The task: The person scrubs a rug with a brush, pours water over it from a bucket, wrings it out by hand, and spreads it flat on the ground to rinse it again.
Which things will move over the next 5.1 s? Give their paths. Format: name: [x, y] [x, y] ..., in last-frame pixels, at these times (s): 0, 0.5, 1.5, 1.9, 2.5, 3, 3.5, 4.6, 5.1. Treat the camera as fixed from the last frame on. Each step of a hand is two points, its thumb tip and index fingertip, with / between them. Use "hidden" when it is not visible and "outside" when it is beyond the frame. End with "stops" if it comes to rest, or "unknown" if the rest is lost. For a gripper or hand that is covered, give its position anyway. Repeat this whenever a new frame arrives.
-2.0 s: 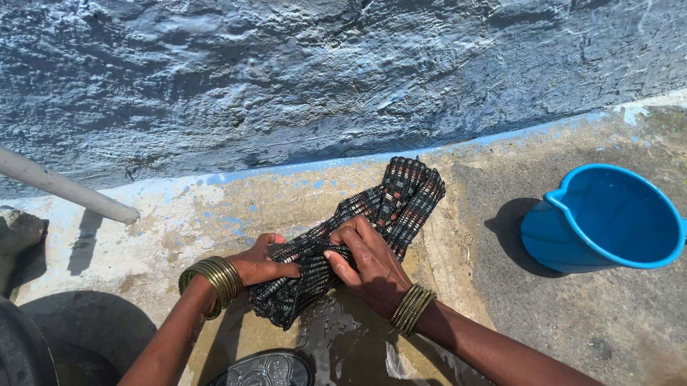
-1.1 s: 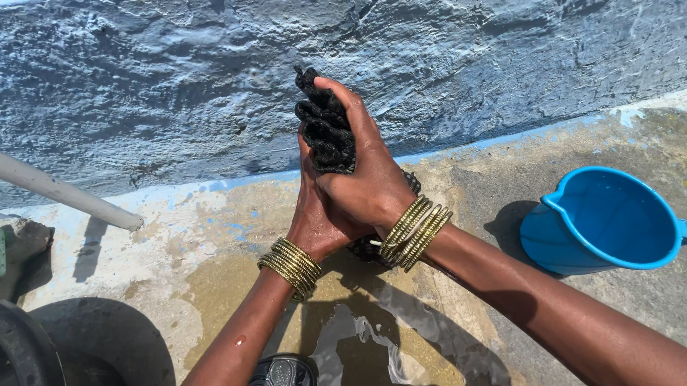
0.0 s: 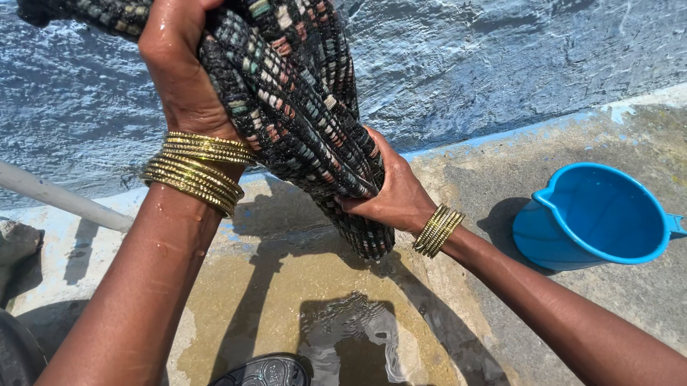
dark woven checkered rug: [292, 118] [274, 135] [346, 265] [347, 269] [369, 185] [385, 210] [383, 212] [403, 214] [421, 228]
left hand: [221, 4]/outside [192, 70]/[203, 76] [308, 279]/[302, 211] [301, 288]/[302, 229] [300, 218]/[313, 159] [349, 266]/[360, 228] [370, 234]/[377, 204] [389, 248]/[378, 208] [391, 205]/[386, 193]
right hand: [338, 211]/[360, 123] [371, 216]/[371, 133] [436, 290]/[417, 225] [431, 280]/[410, 219] [469, 189]/[458, 160] [355, 286]/[362, 220] [376, 280]/[378, 229] [385, 233]/[401, 195] [397, 262]/[396, 186]

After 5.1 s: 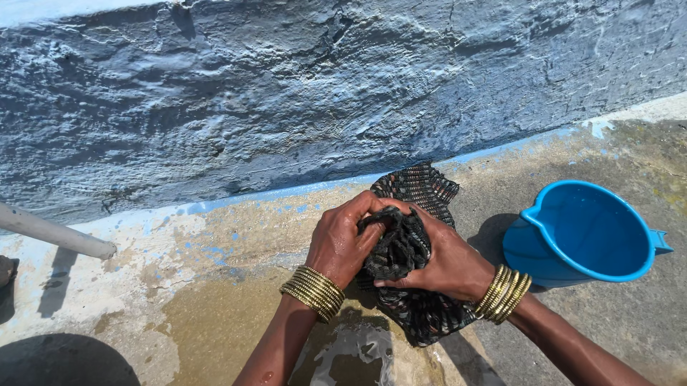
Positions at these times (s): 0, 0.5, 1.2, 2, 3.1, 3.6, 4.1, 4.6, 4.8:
dark woven checkered rug: [408, 247] [438, 205] [385, 190] [359, 268] [330, 256] stops
blue plastic jug: [582, 235] [582, 235] [582, 235] [582, 235] hidden outside outside outside outside
left hand: [377, 226]/[372, 214] [334, 242]/[329, 224] [242, 192]/[267, 183] [199, 340]/[219, 324] outside outside outside outside outside
right hand: [386, 284]/[381, 208] [469, 189]/[472, 157] [484, 247]/[454, 213] outside/[336, 378] outside outside outside outside outside

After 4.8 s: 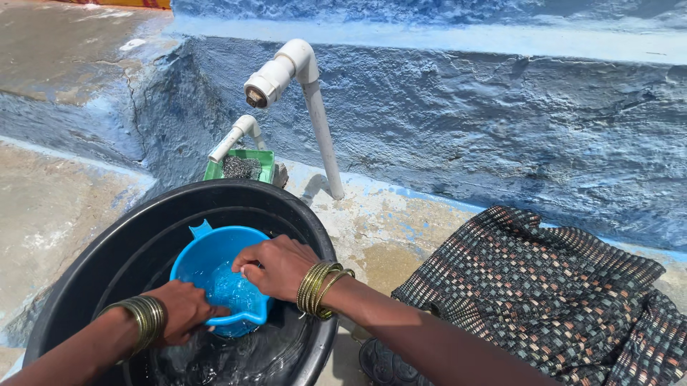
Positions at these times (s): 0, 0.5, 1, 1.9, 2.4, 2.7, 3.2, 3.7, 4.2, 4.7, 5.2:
dark woven checkered rug: [542, 300] [542, 300] [619, 321] [566, 321] [566, 333] [559, 331] [570, 319] [565, 314] [582, 309] [568, 298] [579, 316]
blue plastic jug: [222, 277] [369, 175] [575, 311] outside outside outside outside outside outside outside outside
left hand: [194, 332]/[223, 312] [342, 157]/[363, 114] [578, 297]/[597, 297] [517, 299]/[509, 273] [516, 295]/[512, 264] [481, 273]/[481, 257] [558, 310]/[541, 275] [512, 275]/[534, 239] [573, 302]/[560, 272] outside/[651, 364] outside
right hand: [248, 270]/[239, 271] [504, 149]/[496, 150] [517, 292]/[507, 278] outside outside outside outside outside outside outside outside

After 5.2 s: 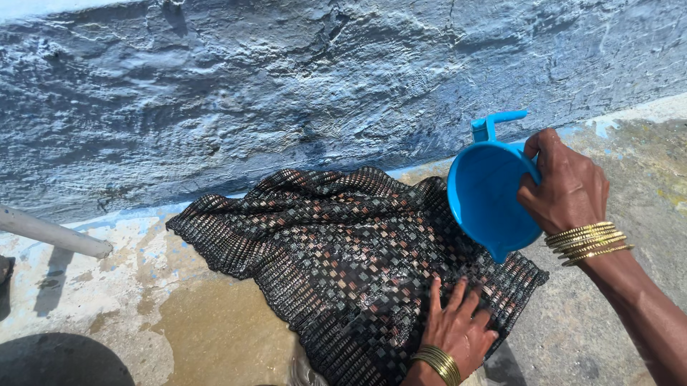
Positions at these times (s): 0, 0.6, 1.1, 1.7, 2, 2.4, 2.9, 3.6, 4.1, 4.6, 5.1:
dark woven checkered rug: [360, 263] [364, 260] [383, 270] [382, 285] [382, 285] [404, 272] [411, 265] [461, 253] [458, 247] stops
blue plastic jug: [496, 195] [476, 176] [486, 180] [439, 207] [353, 216] [247, 225] [227, 224] [280, 193] [412, 224] [395, 220] [193, 233]
left hand: [490, 339]/[480, 320] [404, 294]/[398, 258] [419, 330]/[413, 287] [373, 235]/[362, 215] [309, 220]/[299, 197] [194, 217]/[184, 196] [178, 230]/[164, 213] [233, 203]/[222, 180] [355, 183]/[352, 167] [327, 191]/[321, 189] [148, 255]/[137, 233]
right hand: [530, 175]/[533, 155] [479, 198]/[473, 186] [494, 187]/[491, 178] [485, 194]/[502, 189] [417, 244]/[423, 221] [475, 290]/[476, 258] [432, 286]/[441, 256] [404, 301]/[394, 265] [452, 211]/[447, 199] [416, 254]/[418, 226] [338, 320]/[327, 300]

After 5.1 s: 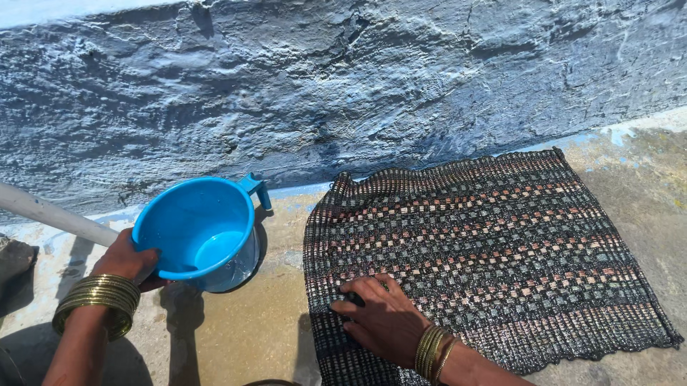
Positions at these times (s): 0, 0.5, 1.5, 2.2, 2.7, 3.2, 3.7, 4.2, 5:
dark woven checkered rug: [472, 263] [476, 268] [485, 223] [461, 246] [459, 254] [451, 259] [441, 240] [408, 133] [354, 156]
blue plastic jug: [202, 233] [185, 244] stops
left hand: [157, 254]/[147, 231] [311, 213]/[316, 192] [340, 132]/[340, 125] [310, 206]/[295, 198] [352, 305]/[350, 276] [321, 329]/[338, 320] [322, 286]/[322, 257] [236, 159]/[230, 172] [239, 160]/[221, 179]
right hand: [348, 329]/[336, 307] outside/[317, 371] [424, 300]/[421, 292] [369, 304]/[373, 290] [458, 242]/[456, 232] [599, 307]/[664, 336] [618, 263]/[612, 272] outside outside

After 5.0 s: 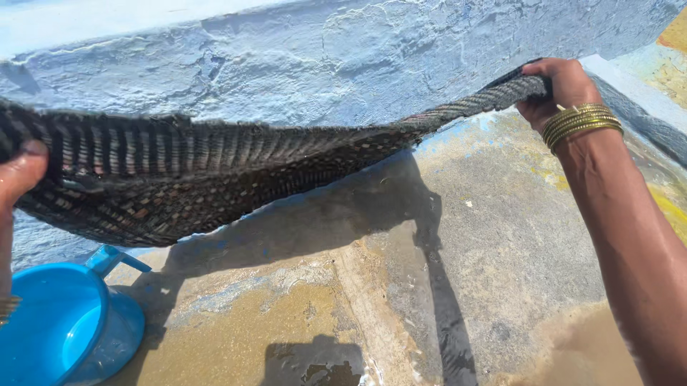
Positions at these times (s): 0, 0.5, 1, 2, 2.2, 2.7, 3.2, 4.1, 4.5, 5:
dark woven checkered rug: [236, 172] [279, 169] [357, 240] [351, 259] [349, 258] [336, 249] [326, 265] stops
blue plastic jug: [64, 322] [64, 322] [64, 322] [64, 322] [64, 322] [64, 322] [64, 322] outside outside outside
left hand: [110, 195]/[90, 220] [99, 146]/[97, 134] [218, 334]/[220, 326] [209, 259]/[179, 260] [205, 254]/[184, 253] [193, 226]/[181, 229] [260, 282]/[236, 255] [39, 360]/[6, 314] outside outside
right hand: [532, 63]/[531, 66] [508, 63]/[502, 70] [543, 173]/[535, 187] [436, 205]/[460, 194] [429, 202]/[449, 193] [418, 159]/[427, 156] [403, 217]/[416, 197] [327, 264]/[316, 229] outside outside

